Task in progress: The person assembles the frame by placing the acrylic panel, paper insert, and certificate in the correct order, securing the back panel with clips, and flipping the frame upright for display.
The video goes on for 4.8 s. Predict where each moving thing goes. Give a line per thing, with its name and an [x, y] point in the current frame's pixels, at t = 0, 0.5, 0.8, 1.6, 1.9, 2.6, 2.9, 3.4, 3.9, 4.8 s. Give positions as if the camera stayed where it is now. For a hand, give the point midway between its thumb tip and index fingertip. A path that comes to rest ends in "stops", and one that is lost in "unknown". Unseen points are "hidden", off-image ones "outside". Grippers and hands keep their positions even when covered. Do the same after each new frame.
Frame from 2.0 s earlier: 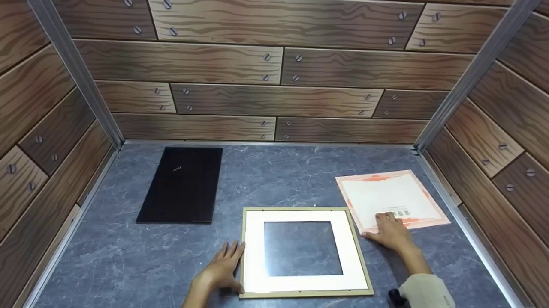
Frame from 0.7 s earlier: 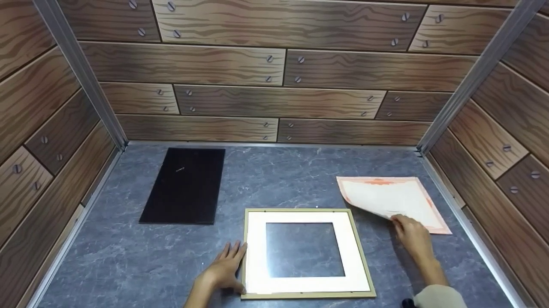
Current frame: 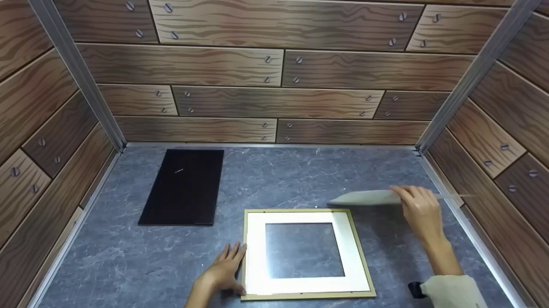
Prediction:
orange-bordered paper certificate: [393, 198] [386, 209] [371, 212] [335, 230] [317, 236] [303, 241] [302, 244] [301, 249] stops
right hand: [400, 192] [383, 184] [369, 183] [325, 193] [310, 196] [292, 202] [293, 205] [291, 211] [291, 214] [313, 220]

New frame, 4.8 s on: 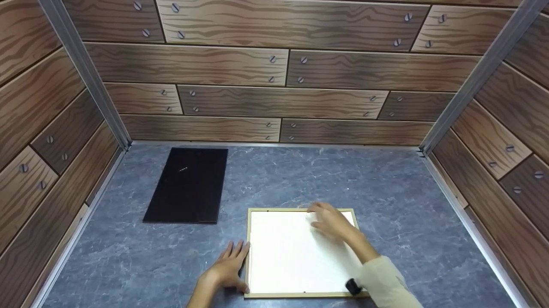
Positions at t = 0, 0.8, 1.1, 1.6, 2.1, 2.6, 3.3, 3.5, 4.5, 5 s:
orange-bordered paper certificate: [305, 251] [306, 251] [306, 251] [307, 247] [305, 237] [306, 231] stops
gold picture frame: [306, 251] [306, 251] [307, 251] [306, 249] [304, 237] [302, 232] stops
left hand: [259, 267] [261, 269] [262, 279] [260, 276] unknown
right hand: [316, 219] [360, 260] [365, 276] [366, 278] [361, 267] [358, 256] stops

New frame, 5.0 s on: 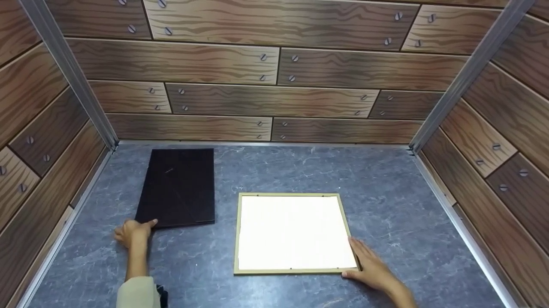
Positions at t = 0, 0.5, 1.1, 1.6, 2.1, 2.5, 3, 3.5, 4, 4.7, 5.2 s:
black back panel: [178, 187] [179, 184] [183, 187] [196, 185] [213, 189] [223, 193] [237, 198] [254, 207] [270, 214] [294, 205] [292, 207]
left hand: [156, 225] [158, 214] [158, 217] [164, 214] [175, 213] [184, 214] [193, 215] [208, 221] [219, 223] [257, 232] [262, 232]

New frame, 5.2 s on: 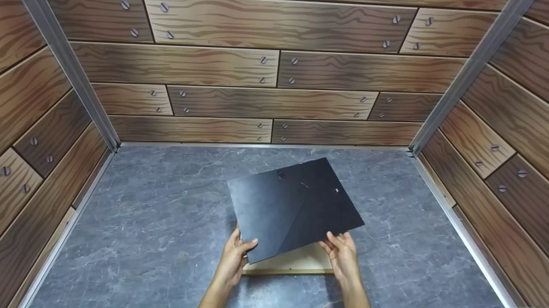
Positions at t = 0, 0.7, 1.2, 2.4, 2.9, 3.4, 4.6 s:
black back panel: [292, 207] [293, 221] [296, 228] stops
left hand: [261, 233] [251, 237] [253, 244] [251, 246] [252, 248] [254, 254] [255, 258]
right hand: [336, 231] [362, 238] [362, 246] [356, 244] [356, 246] stops

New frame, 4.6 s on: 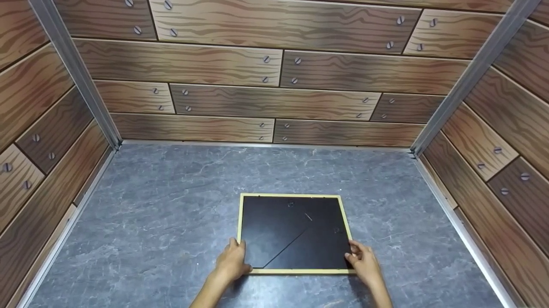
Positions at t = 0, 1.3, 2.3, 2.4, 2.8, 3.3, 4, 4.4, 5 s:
left hand: [256, 257] [271, 258] stops
right hand: [355, 249] [301, 257] [299, 254] [300, 254] [300, 254] [320, 257] [339, 258] stops

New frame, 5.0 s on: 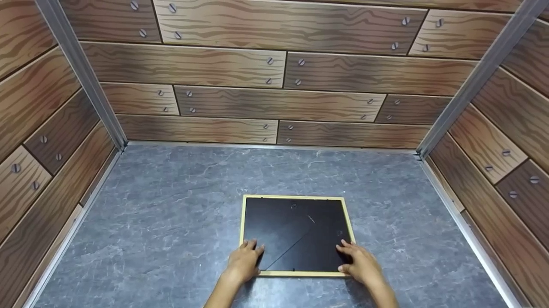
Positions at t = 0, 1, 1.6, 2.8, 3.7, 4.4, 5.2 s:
gold picture frame: [297, 234] [296, 235] [294, 234] [283, 232] [284, 230] [285, 224] [286, 223]
black back panel: [297, 234] [296, 234] [294, 233] [283, 231] [284, 229] [285, 224] [286, 223]
left hand: [271, 259] [271, 261] [271, 252] [297, 269] [291, 261] [284, 244] [285, 243]
right hand: [344, 259] [346, 252] [342, 260] [332, 251] [331, 260] [314, 283] [300, 280]

